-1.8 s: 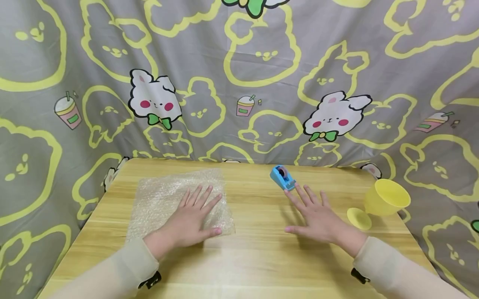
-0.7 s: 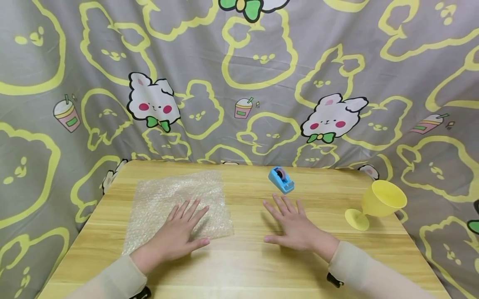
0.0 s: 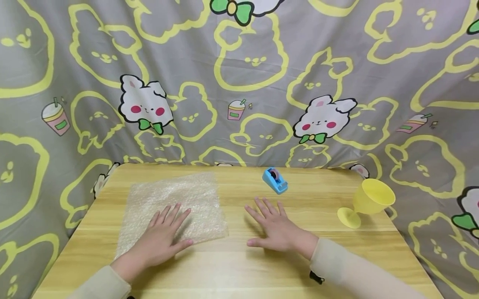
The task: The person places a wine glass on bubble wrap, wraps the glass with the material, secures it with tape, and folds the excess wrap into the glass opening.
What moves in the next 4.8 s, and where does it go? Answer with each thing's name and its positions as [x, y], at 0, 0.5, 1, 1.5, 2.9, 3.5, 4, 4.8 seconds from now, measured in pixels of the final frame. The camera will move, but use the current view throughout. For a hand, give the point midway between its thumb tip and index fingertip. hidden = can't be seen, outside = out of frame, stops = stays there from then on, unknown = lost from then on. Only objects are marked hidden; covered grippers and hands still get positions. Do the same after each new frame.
clear bubble wrap sheet: [172, 208] [172, 208] [172, 208] [172, 208] [185, 216] [191, 220] [198, 220] [216, 221]
left hand: [190, 226] [180, 225] [172, 226] [167, 228] [167, 235] [172, 238] [180, 237] [196, 236]

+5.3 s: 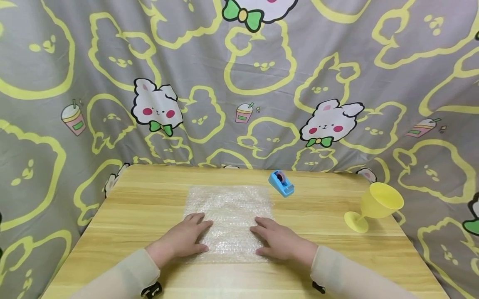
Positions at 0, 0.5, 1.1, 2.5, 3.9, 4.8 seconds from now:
clear bubble wrap sheet: [229, 222] [234, 222] [239, 223] [252, 225] [254, 225] [256, 226]
left hand: [210, 236] [216, 237] [219, 238] [228, 244] stops
right hand: [254, 241] [260, 242] [265, 243] [281, 248] [284, 244] [295, 235]

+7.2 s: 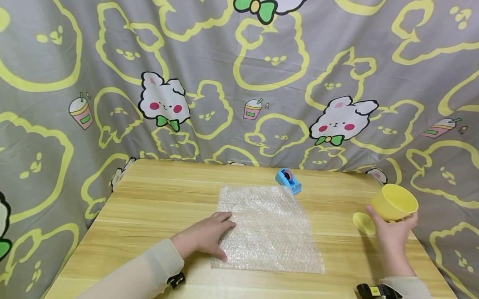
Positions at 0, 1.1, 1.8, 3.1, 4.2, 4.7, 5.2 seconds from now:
yellow plastic wine glass: [387, 209] [382, 207] [367, 200] [297, 204] [261, 210] [252, 210] [249, 210]
right hand: [394, 206] [382, 207] [365, 199] [298, 202] [261, 208] [252, 209] [248, 207]

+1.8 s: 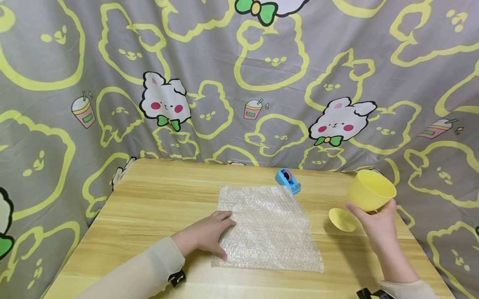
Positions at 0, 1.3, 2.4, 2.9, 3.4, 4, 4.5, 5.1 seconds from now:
yellow plastic wine glass: [365, 199] [297, 202] [261, 209] [253, 209] [249, 208] [244, 208] [240, 209] [238, 210]
right hand: [364, 198] [297, 201] [261, 207] [251, 208] [248, 206] [241, 207] [236, 211] [234, 214]

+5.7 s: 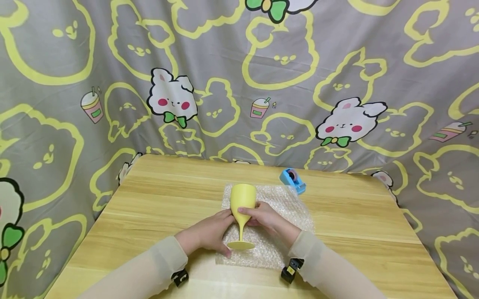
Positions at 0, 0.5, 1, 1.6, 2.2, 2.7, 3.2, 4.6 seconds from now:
yellow plastic wine glass: [242, 209] [243, 209] [243, 210] [244, 210] [245, 210] [246, 209] [249, 209] [252, 209]
left hand: [237, 238] [238, 239] [236, 236] [225, 206] [231, 204] [230, 204] [236, 200] [242, 195]
right hand: [240, 211] [244, 212] [246, 211] [247, 211] [250, 208] [251, 207] [256, 208] [260, 202]

